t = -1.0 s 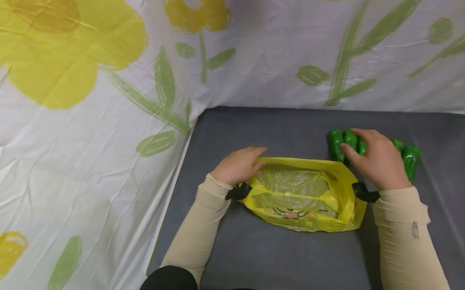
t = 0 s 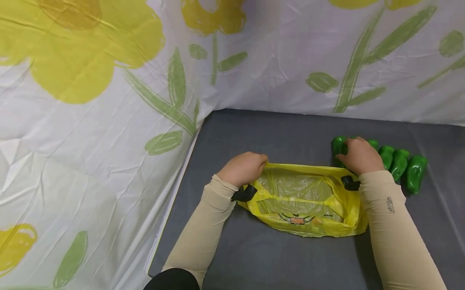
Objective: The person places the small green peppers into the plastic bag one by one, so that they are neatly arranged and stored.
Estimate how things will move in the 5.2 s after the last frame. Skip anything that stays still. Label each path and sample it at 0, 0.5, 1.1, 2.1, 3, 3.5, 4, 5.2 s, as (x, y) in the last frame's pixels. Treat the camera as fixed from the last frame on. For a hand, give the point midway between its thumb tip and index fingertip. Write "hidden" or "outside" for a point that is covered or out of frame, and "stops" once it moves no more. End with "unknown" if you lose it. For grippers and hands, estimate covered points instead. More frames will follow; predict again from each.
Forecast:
small green pepper: (339, 150) (336, 149) (340, 142) (338, 169) (336, 188) (334, 189) (333, 192) (333, 195)
right hand: (336, 150) (331, 150) (336, 142) (330, 168) (328, 186) (327, 187) (328, 191) (349, 164)

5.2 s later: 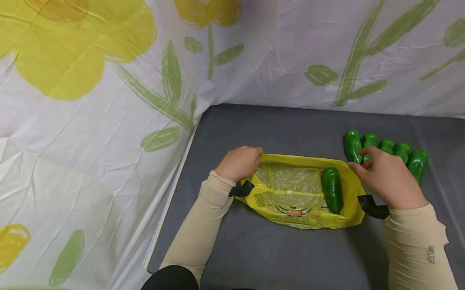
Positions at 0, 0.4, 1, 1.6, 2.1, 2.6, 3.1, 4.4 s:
small green pepper: (353, 147) (353, 147) (353, 147) (352, 147) (347, 148) (347, 147) (352, 144) (326, 174)
right hand: (348, 159) (354, 146) (354, 141) (351, 145) (344, 147) (344, 145) (349, 142) (319, 168)

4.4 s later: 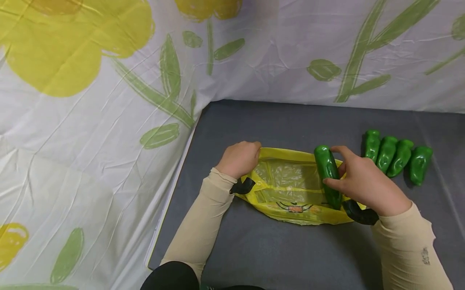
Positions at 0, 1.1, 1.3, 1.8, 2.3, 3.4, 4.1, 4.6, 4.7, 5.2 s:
small green pepper: (328, 171) (320, 179) stops
right hand: (321, 165) (314, 172) (314, 175) (316, 183) (316, 175) (355, 148) (371, 148) (372, 149) (370, 149) (362, 154)

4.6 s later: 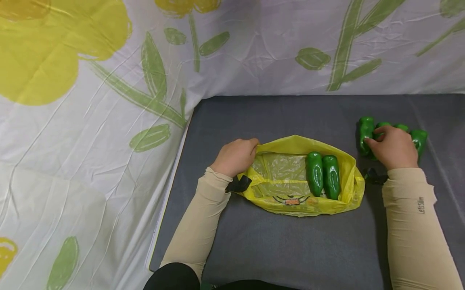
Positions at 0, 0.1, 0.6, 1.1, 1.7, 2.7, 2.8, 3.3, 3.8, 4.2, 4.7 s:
small green pepper: (366, 135) (366, 135) (361, 134) (358, 134) (356, 135) (356, 131) (352, 132) (324, 146) (308, 162) (304, 169) (301, 172)
right hand: (366, 136) (365, 136) (357, 142) (354, 144) (353, 145) (354, 136) (350, 138) (321, 154) (309, 172) (304, 176) (299, 174)

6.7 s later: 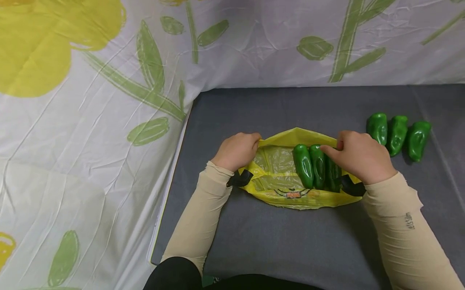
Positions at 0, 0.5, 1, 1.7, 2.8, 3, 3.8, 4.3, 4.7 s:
right hand: (327, 154) (337, 138) (354, 131) (379, 130) (382, 135) (380, 134) (377, 134) (375, 132) (374, 132)

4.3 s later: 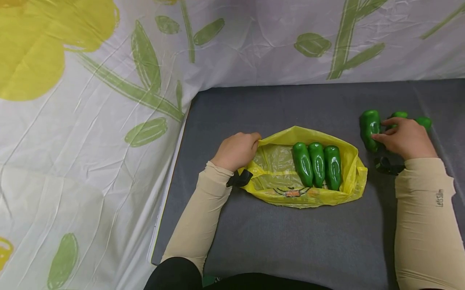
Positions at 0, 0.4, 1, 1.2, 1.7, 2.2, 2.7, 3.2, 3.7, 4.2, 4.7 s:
small green pepper: (371, 130) (369, 130) (365, 127) (365, 126) (364, 123) (342, 128) (321, 137) (305, 150) (295, 158) (291, 165) (292, 167)
right hand: (375, 129) (373, 129) (369, 127) (368, 126) (366, 122) (342, 126) (320, 137) (303, 148) (293, 155) (287, 161) (287, 162)

